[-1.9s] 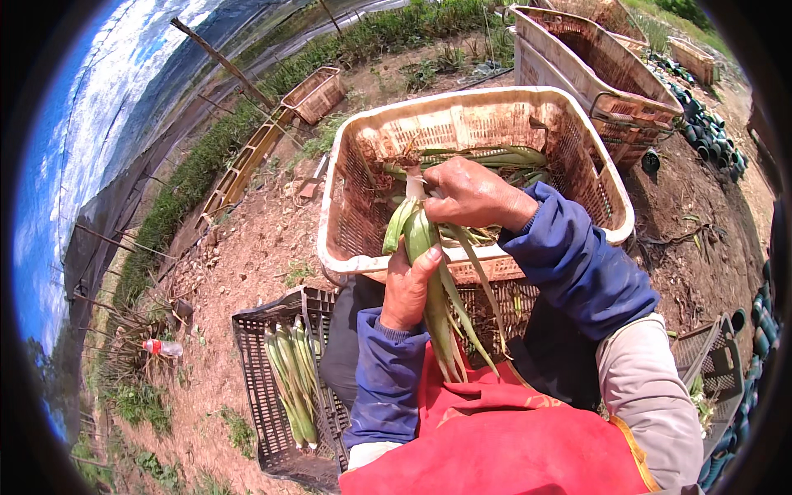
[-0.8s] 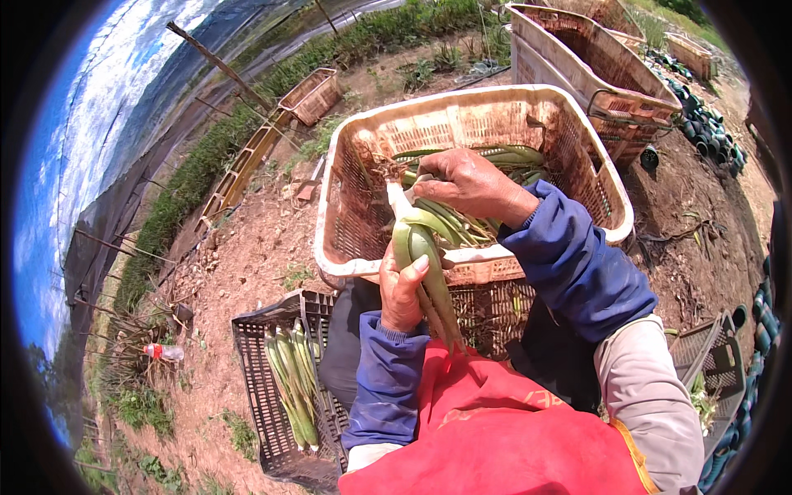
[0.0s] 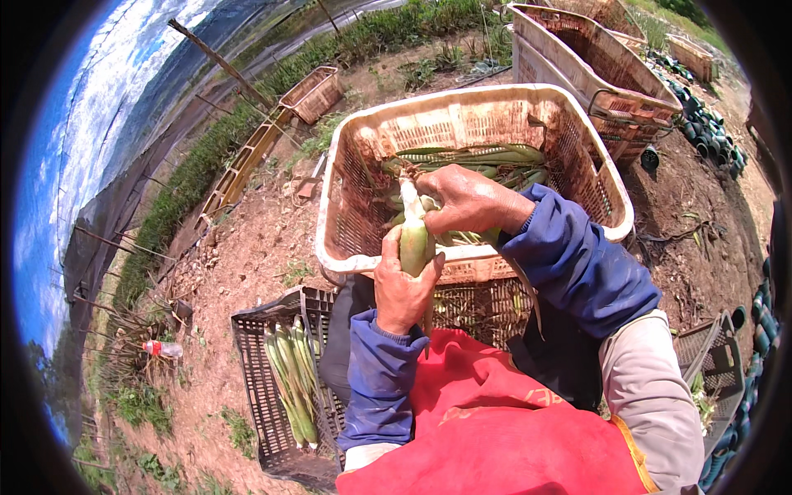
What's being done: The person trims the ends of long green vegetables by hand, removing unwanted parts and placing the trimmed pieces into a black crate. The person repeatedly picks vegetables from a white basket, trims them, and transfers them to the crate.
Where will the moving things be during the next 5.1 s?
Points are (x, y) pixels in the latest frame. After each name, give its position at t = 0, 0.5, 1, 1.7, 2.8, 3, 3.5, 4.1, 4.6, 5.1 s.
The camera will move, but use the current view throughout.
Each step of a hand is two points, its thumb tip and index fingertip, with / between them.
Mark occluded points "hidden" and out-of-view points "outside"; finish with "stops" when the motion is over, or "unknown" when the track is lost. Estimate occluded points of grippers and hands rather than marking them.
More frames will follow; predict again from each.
green aloe plant with white stem: (416, 241) (416, 245) (407, 241) (366, 275) (281, 375) (273, 355) hidden hidden hidden hidden
long green aloe leaf: (520, 275) (496, 265) (487, 262) (503, 215) (530, 164) (656, 147) hidden hidden hidden hidden
left hand: (440, 256)/(409, 225) (389, 244)/(411, 220) (437, 257)/(397, 218) (323, 284)/(346, 229) (282, 413)/(292, 411) (261, 385)/(262, 374) (276, 315)/(280, 305) (286, 314)/(294, 305) (283, 309)/(291, 297) (293, 304)/(300, 297)
right hand: (427, 220)/(432, 203) (416, 195)/(414, 183) (408, 200)/(400, 193) (462, 142)/(461, 137) (542, 74)/(529, 75) (666, 69)/(655, 63) unknown

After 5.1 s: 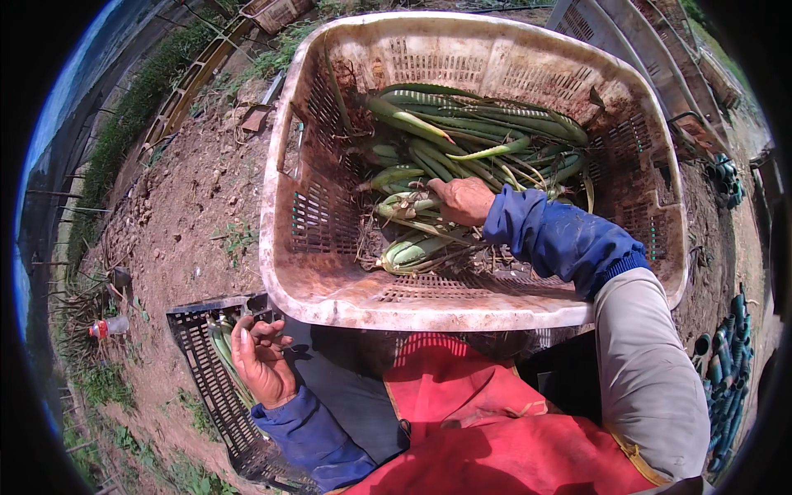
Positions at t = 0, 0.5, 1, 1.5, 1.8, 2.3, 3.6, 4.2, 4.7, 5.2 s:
speckled aloe plant with roots: (415, 208) (492, 156) (478, 326) (364, 316) (449, 339) (478, 336) (482, 366) (481, 364) (495, 385) (486, 349)
short brownish aloe leaf: hidden hidden hidden hidden hidden hidden (557, 316) (552, 319) (571, 328) (572, 297)
left hand: (239, 334)/(247, 316) (256, 337)/(301, 283) (492, 303)/(441, 212) (289, 303)/(332, 260) (478, 344)/(410, 274) (497, 338)/(435, 264) (462, 370)/(474, 298) (468, 375)/(472, 296) (451, 389)/(502, 328) (499, 375)/(455, 291)
right hand: (446, 209)/(440, 192) (556, 142)/(535, 119) (547, 348)/(500, 222) (581, 196)/(558, 184) (551, 211)/(527, 208) (487, 303)/(479, 267) (497, 307)/(480, 274) (497, 295)/(488, 271) (498, 359)/(466, 260) (507, 279)/(501, 242)

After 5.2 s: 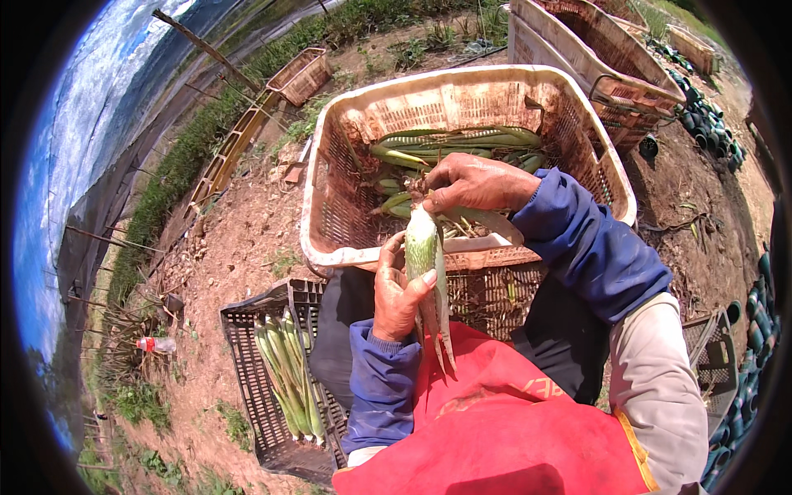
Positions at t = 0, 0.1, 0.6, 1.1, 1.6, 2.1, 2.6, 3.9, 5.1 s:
speckled aloe plant with roots: (424, 254) (425, 255) (429, 252) (417, 259) (399, 271) (370, 273) (327, 305) (290, 389) hidden
short brownish aloe leaf: (491, 223) (493, 224) (498, 222) (480, 223) (479, 236) (479, 225) (485, 220) (481, 208) hidden
left hand: (438, 273)/(409, 231) (441, 276)/(412, 230) (434, 271)/(415, 231) (388, 254)/(433, 241) (376, 284)/(408, 250) (333, 274)/(362, 246) (287, 319)/(314, 281) (274, 408)/(281, 402) (283, 310)/(298, 280)
right hand: (426, 206)/(433, 197) (432, 214)/(436, 207) (438, 206)/(443, 206) (425, 193)/(430, 199) (423, 214)/(432, 219) (428, 192)/(438, 201) (431, 191)/(443, 200) (434, 177)/(444, 181) (752, 352)/(755, 354)

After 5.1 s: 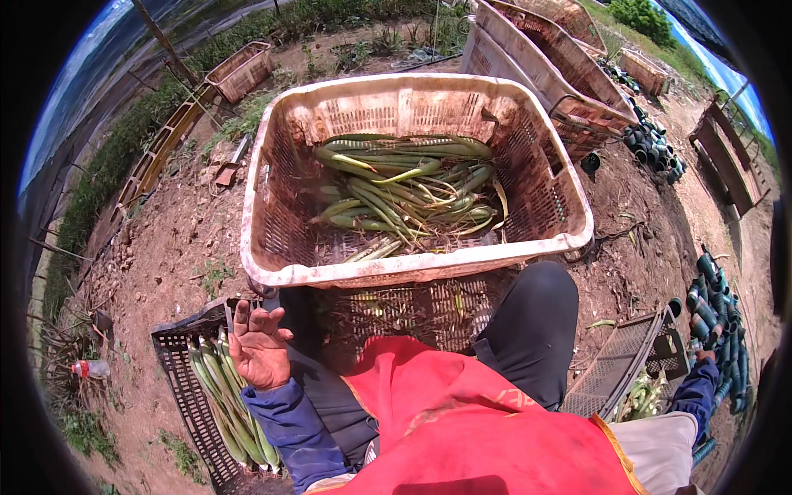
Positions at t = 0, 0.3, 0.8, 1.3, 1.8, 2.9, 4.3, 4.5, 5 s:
aloe plant with dry leaf tips: (375, 251) (375, 251) (375, 251) (361, 272) (365, 200) (383, 312) (398, 306) (405, 304) (429, 305)
left hand: (226, 338)/(240, 301) (246, 328)/(259, 296) (266, 315)/(272, 301) (273, 315)/(278, 301) (279, 312)/(285, 299) (344, 267)/(345, 246) (326, 276)/(361, 249) (339, 275)/(370, 252) (355, 277)/(368, 250)
right hand: (700, 341)/(703, 342) (682, 226)/(684, 216) (375, 243)/(372, 235) (383, 285)/(369, 263) (384, 202)/(374, 197) (347, 238)/(347, 241) (365, 245)/(368, 236) (377, 245)/(380, 239) (379, 232)/(374, 231)

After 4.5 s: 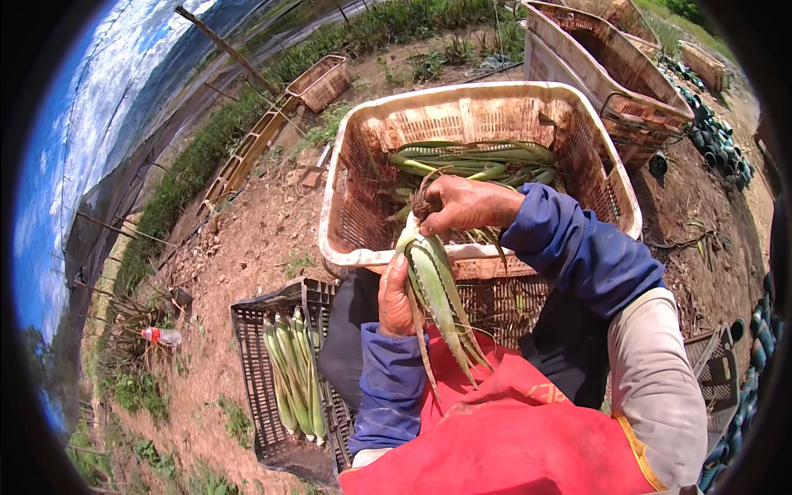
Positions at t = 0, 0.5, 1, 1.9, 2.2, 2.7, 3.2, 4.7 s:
aloe plant with dry leaf tips: (433, 275) (448, 276) (454, 286) (439, 279) (437, 281) (434, 277) (414, 256) (402, 273)
long withered aloe leaves: (497, 247) (494, 251) (490, 276) (523, 265) (521, 267) (487, 280) (478, 284) (534, 298)
left hand: (395, 257)/(424, 241) (406, 259)/(420, 238) (450, 274)/(453, 252) (433, 252)/(441, 242) (430, 258)/(442, 244) (404, 253)/(433, 248) (404, 259)/(408, 244) (406, 272)/(404, 260)
right hand: (425, 232)/(431, 229) (427, 221)/(426, 222) (407, 207)/(420, 208) (443, 239)/(440, 229) (438, 237)/(440, 225) (428, 228)/(431, 225) (410, 207)/(419, 206) (426, 242)/(430, 235)

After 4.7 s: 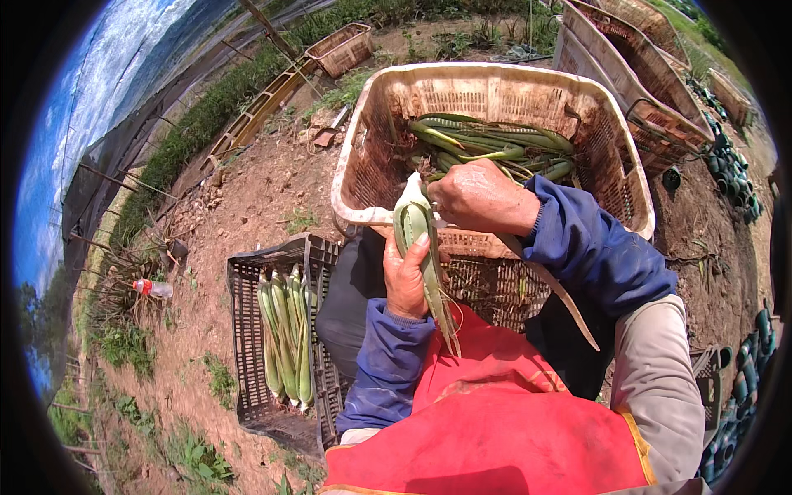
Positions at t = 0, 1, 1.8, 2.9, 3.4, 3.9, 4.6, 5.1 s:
aloe plant with dry leaf tips: (418, 235) (374, 229) (287, 357) hidden hidden hidden hidden hidden
large green aloe plant: hidden hidden hidden (535, 137) (535, 137) (528, 141) (556, 135) (519, 67)
long withered aloe leaves: (547, 278) (562, 283) (548, 189) hidden hidden hidden hidden hidden
left hand: (422, 235)/(419, 223) (358, 217)/(361, 195) (275, 379)/(279, 377) (276, 266)/(283, 256) (286, 264)/(295, 256) (285, 256)/(297, 246) (295, 255)/(307, 248) (458, 232)/(461, 192)
right hand: (446, 207)/(450, 201) (442, 273)/(441, 255) (505, 104)/(503, 109) unknown

